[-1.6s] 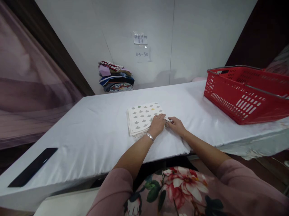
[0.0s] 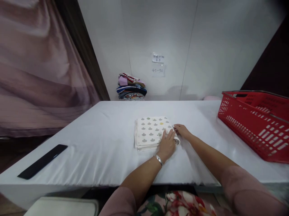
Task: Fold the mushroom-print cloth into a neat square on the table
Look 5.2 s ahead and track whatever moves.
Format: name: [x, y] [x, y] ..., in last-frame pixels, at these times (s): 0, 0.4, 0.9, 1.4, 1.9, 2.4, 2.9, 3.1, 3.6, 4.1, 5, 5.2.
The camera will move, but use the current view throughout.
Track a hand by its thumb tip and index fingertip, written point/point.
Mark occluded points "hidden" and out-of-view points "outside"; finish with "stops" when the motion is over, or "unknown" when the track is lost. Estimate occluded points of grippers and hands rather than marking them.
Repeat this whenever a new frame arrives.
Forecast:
left hand: [175, 142]/[175, 141] [174, 141]/[175, 141] [174, 144]/[175, 146] [174, 144]/[175, 145] [177, 147]/[176, 149] [177, 147]/[176, 149] [168, 147]/[171, 146] [168, 145]/[170, 141] [169, 144]/[168, 143] [169, 143]/[168, 142] [172, 144]/[173, 145] [171, 145]/[172, 146]
right hand: [174, 126]/[172, 128] [165, 118]/[167, 122] [164, 117]/[165, 120] [165, 118]/[165, 120] [165, 118]/[165, 121] [168, 125]/[169, 122] [183, 143]/[181, 140] [179, 146]/[179, 141] [178, 147]/[175, 140] [176, 145]/[173, 136] stops

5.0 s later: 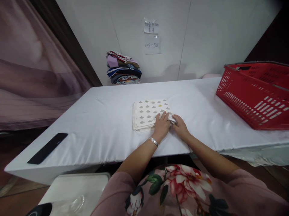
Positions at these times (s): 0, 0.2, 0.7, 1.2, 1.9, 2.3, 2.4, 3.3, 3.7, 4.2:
right hand: [174, 125]/[171, 116] [174, 125]/[171, 116] [176, 126]/[171, 117] [175, 125]/[171, 117] [175, 126]/[171, 116] [175, 125]/[171, 116] [175, 125]/[171, 116] [174, 126]/[172, 125] [173, 125]/[171, 124] [173, 124]/[170, 124]

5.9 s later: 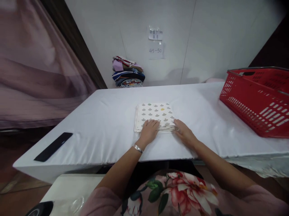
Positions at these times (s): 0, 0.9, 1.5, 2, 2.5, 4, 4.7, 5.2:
white mushroom-print cloth: [154, 116] [153, 117] [153, 117] [153, 117] [150, 115] [164, 103] stops
left hand: [157, 130]/[160, 123] [139, 134]/[146, 126] [148, 118]/[146, 114] [148, 118]/[146, 114] [139, 118]/[136, 115] [152, 118]/[153, 116] stops
right hand: [175, 131]/[173, 121] [166, 136]/[162, 127] [154, 123]/[153, 118] [156, 112]/[157, 108] unknown

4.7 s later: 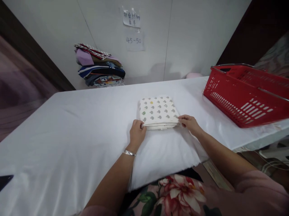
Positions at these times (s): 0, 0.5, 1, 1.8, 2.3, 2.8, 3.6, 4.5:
white mushroom-print cloth: [158, 112] [158, 113] [158, 113] [156, 114] [155, 117] [153, 115] [156, 111] [157, 113]
left hand: [143, 127]/[144, 126] [143, 127]/[144, 126] [142, 127]/[142, 127] [142, 128]/[142, 127] [146, 127]/[141, 122] [141, 126]/[139, 124] [142, 117]/[139, 114] [142, 110]/[140, 112]
right hand: [179, 120]/[178, 119] [177, 123]/[180, 124] [177, 118]/[182, 118] [174, 122]/[178, 123] [175, 123]/[179, 125] [171, 118]/[169, 114] [158, 112]/[160, 106] [169, 111]/[170, 106]

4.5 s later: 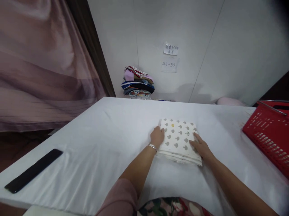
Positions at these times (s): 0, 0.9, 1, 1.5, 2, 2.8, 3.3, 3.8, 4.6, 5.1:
white mushroom-print cloth: [178, 139] [171, 135] [171, 136] [170, 137] [169, 139] [168, 140] [168, 139] stops
left hand: [163, 129]/[160, 130] [154, 129]/[148, 127] [154, 133]/[147, 131] [151, 149]/[151, 144] [153, 154]/[152, 142] [155, 155]/[154, 146] [150, 147]/[151, 143] [152, 120]/[150, 119] [154, 122]/[153, 118] [163, 131]/[162, 125]
right hand: [191, 139]/[194, 133] [182, 135]/[187, 125] [183, 136]/[187, 127] [174, 157]/[170, 148] [160, 150]/[157, 142] [159, 156]/[154, 150] [165, 150]/[163, 141] [170, 125]/[168, 121] [170, 124]/[170, 120] [171, 128]/[172, 123]

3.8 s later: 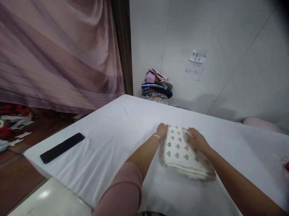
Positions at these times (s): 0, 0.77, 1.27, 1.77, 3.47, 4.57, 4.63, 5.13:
white mushroom-print cloth: [186, 151] [186, 150] [185, 150] [185, 147] [196, 162] [184, 149] stops
left hand: [169, 126]/[166, 124] [170, 128]/[169, 124] [180, 141]/[178, 134] unknown
right hand: [188, 136]/[186, 131] [187, 135]/[187, 130] [188, 139]/[189, 134] [204, 158]/[206, 149] unknown

